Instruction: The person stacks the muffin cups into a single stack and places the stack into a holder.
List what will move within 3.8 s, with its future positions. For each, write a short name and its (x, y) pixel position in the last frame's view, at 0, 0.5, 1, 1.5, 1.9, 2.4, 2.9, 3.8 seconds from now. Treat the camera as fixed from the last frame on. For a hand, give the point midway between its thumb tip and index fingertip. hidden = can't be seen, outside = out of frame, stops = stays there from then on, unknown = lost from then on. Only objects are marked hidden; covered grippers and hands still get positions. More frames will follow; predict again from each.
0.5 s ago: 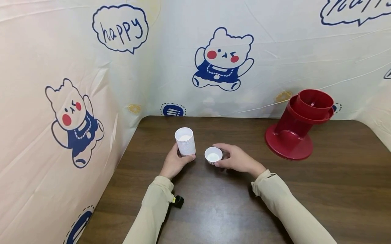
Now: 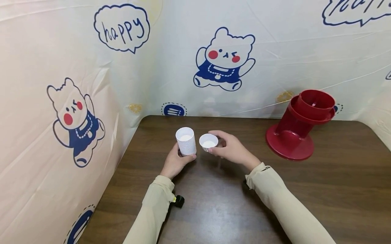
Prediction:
stack of white muffin cups: (186, 142) (186, 142) (186, 142) (187, 143) (187, 144) (186, 143) (186, 142) (202, 131)
single white muffin cup: (208, 142) (203, 130) (195, 127) (188, 127) (185, 129) (184, 133) (185, 134) (201, 121)
left hand: (184, 148) (184, 148) (184, 148) (184, 148) (184, 148) (184, 148) (185, 149) (194, 137)
right hand: (202, 143) (197, 130) (188, 127) (182, 127) (179, 127) (179, 133) (181, 140) (197, 130)

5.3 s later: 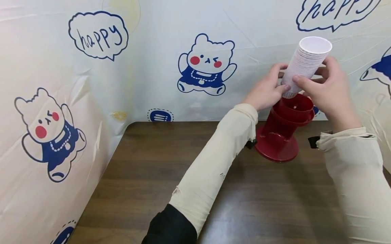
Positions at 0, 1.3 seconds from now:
stack of white muffin cups: (304, 66) (303, 93)
single white muffin cup: (315, 46) (309, 82)
left hand: (285, 75) (288, 95)
right hand: (297, 65) (295, 99)

